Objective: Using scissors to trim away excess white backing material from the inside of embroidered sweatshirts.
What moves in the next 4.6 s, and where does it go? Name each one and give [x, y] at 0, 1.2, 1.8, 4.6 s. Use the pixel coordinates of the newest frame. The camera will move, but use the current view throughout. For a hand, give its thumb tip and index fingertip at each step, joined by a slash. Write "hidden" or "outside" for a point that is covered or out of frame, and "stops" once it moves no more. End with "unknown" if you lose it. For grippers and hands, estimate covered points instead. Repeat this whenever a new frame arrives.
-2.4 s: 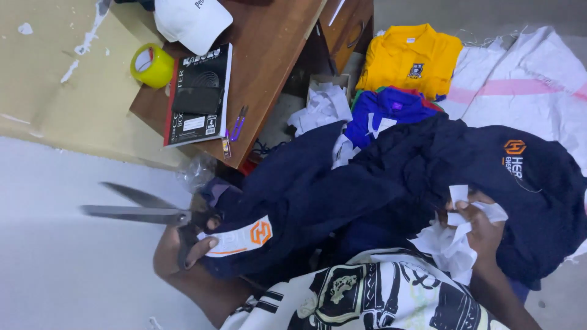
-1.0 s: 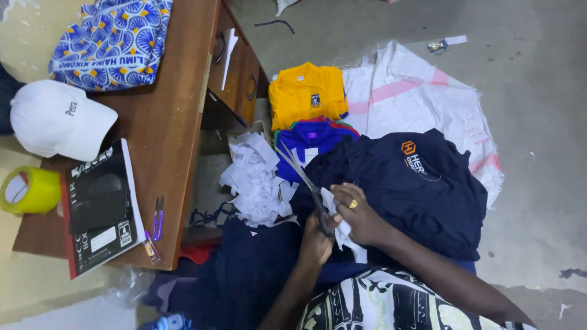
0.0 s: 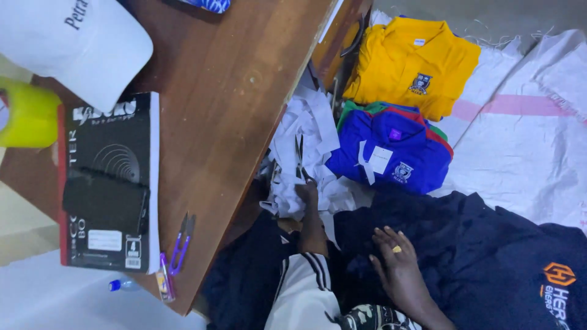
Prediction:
large black-handled scissors: [300, 169] [316, 218] [394, 242] [399, 277]
navy embroidered sweatshirt: [477, 261] [390, 233] [462, 280] [477, 303]
left hand: [310, 175]/[293, 170] [331, 253]/[326, 246] [405, 294]/[397, 274] [411, 295]/[400, 272]
right hand: [373, 260]/[375, 238] [452, 232]/[462, 228] outside outside

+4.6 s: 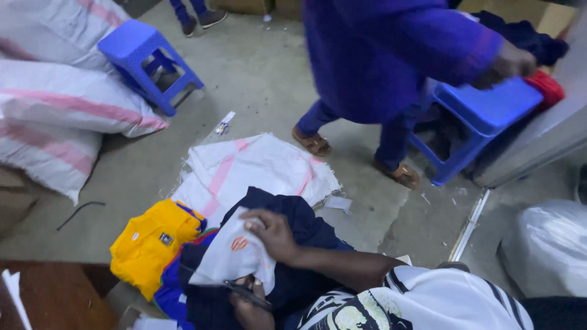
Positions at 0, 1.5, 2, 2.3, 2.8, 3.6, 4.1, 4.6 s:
large black-handled scissors: [240, 290] [222, 282] [279, 328] [269, 318] [275, 315] [271, 295] [266, 283] [262, 279]
navy embroidered sweatshirt: [280, 243] [251, 249] [245, 257] [242, 257] [239, 261] [233, 262] stops
white embroidery backing piece: [234, 255] [273, 242] [281, 215] [276, 221] [276, 222] [278, 231] [280, 238] [280, 245]
left hand: [255, 287]/[242, 286] [255, 291]/[253, 290] outside outside outside [288, 328]/outside [279, 315]/[270, 316] [277, 309]/[270, 312]
right hand: [248, 228]/[242, 218] [280, 256]/[275, 248] [287, 227]/[280, 221] [285, 235]/[278, 229] [282, 238]/[273, 230] [288, 258]/[283, 252] [288, 267]/[284, 262] [287, 272]/[282, 267]

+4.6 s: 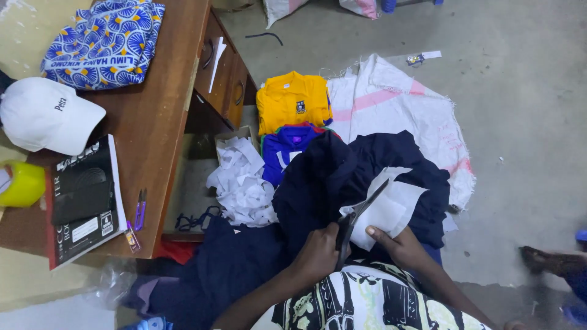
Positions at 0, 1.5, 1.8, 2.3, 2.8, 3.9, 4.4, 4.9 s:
large black-handled scissors: [353, 218] [335, 236] [333, 234] [342, 235] [333, 229] [332, 239] stops
white embroidery backing piece: [385, 209] [392, 215] [388, 215] [380, 224] [390, 224] [378, 207] [375, 210] [373, 213]
left hand: [345, 248]/[337, 243] [311, 262]/[310, 257] [303, 260]/[306, 253] [312, 262]/[314, 256] [302, 243]/[305, 237] [305, 273]/[304, 264] [304, 276]/[304, 263] [309, 275]/[307, 268]
right hand: [372, 233]/[368, 224] [385, 217]/[385, 210] [383, 223]/[381, 216] [376, 232]/[374, 225] [388, 234]/[391, 205] [372, 218]/[377, 216] [367, 220]/[375, 218] [368, 228]/[370, 221]

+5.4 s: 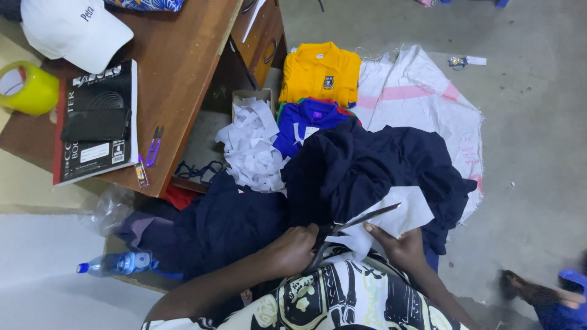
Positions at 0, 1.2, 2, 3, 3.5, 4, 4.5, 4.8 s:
large black-handled scissors: [336, 229] [342, 220] [380, 163] [365, 151] [348, 196] [346, 218] [358, 198] [345, 177]
white embroidery backing piece: [390, 216] [447, 209] [443, 223] [398, 233] [394, 213] [379, 208] [367, 215] [366, 216]
left hand: [315, 252]/[312, 246] [312, 228]/[310, 220] [390, 181]/[390, 167] [371, 184]/[372, 176] [341, 224]/[336, 216] [337, 245]/[329, 240] [339, 230]/[335, 225] [350, 202]/[348, 195]
right hand: [369, 229]/[375, 223] [463, 202]/[456, 203] [456, 211]/[454, 204] [384, 215]/[400, 219] [404, 176]/[394, 188] [396, 184]/[383, 189] [377, 196]/[368, 200] [375, 199]/[369, 204]

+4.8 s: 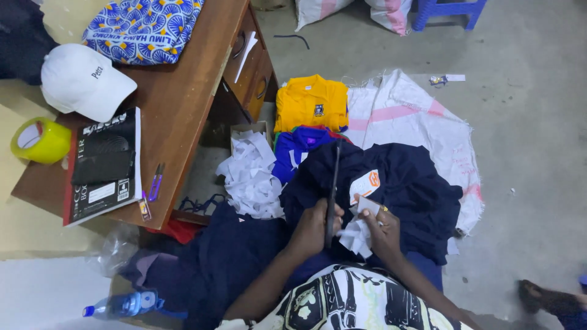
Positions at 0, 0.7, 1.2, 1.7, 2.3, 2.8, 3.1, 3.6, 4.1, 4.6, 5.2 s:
large black-handled scissors: [332, 197] [250, 191] [133, 259] [355, 210] [335, 194] [321, 194] [278, 176] [251, 165] [304, 169] [361, 186] [368, 174]
navy embroidered sweatshirt: [353, 188] [327, 206] [227, 280] [232, 255] stops
navy embroidered sweatshirt: hidden [378, 197] [378, 197] [378, 197] [378, 197] [378, 197] [378, 197] [378, 197] [375, 190] [394, 191] [410, 192]
white embroidery backing piece: [358, 232] [399, 233] [388, 231] [375, 229] [354, 222] [341, 219] hidden hidden hidden hidden hidden
left hand: [340, 220]/[337, 214] [275, 224]/[268, 208] [168, 275]/[156, 263] [373, 246]/[366, 229] [355, 225]/[353, 216] [341, 219]/[335, 210] [285, 190]/[280, 186] [256, 177]/[251, 177] [316, 189]/[312, 189] [367, 211]/[362, 207] [380, 212]/[374, 202]
right hand: [363, 214]/[359, 220] [403, 209]/[399, 217] [393, 212]/[386, 207] [384, 210]/[391, 206] [355, 214]/[355, 219] [340, 206]/[335, 208] [336, 208]/[330, 200] [342, 218]/[337, 216] [379, 198]/[384, 193] [446, 190]/[446, 188] [421, 209]/[430, 195]

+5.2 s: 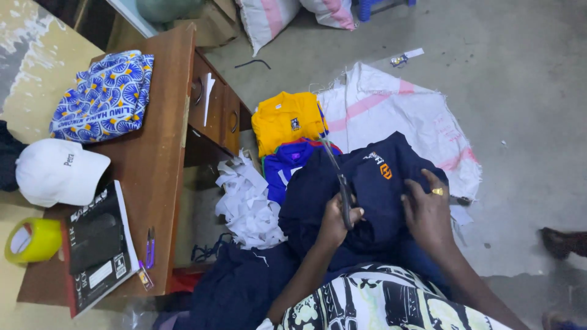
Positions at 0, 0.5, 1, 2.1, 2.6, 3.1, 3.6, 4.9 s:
large black-handled scissors: [341, 179] [342, 190] [318, 192] [299, 170] [289, 181] [320, 186] [352, 226] [334, 258]
navy embroidered sweatshirt: [371, 192] [367, 193] [381, 193] [396, 192] [392, 192] [378, 191] [355, 197] [348, 193]
white embroidery backing piece: hidden hidden hidden [358, 205] [354, 202] [370, 199] [376, 201] [382, 170]
left hand: [364, 213]/[355, 205] [370, 219]/[364, 211] [351, 212]/[343, 201] [332, 198]/[323, 195] [319, 203]/[310, 195] [350, 218]/[347, 210] [365, 254]/[362, 243] [330, 284]/[326, 284]
right hand: [398, 200]/[402, 183] [387, 218]/[378, 199] [381, 221]/[373, 206] [379, 202]/[381, 199] [422, 178]/[431, 176] [356, 220]/[355, 215] [385, 190]/[376, 203] [383, 200]/[384, 193]

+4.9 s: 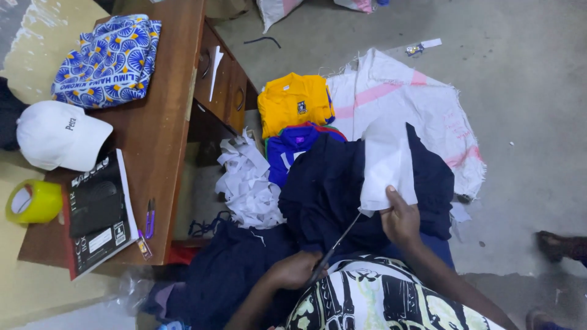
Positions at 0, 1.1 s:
large black-handled scissors: [330, 251] [346, 224]
navy embroidered sweatshirt: [353, 188] [340, 185]
white embroidery backing piece: [387, 167] [382, 178]
left hand: [324, 276]/[320, 276] [350, 257]/[347, 254]
right hand: [385, 198]/[386, 190] [375, 219]/[375, 209]

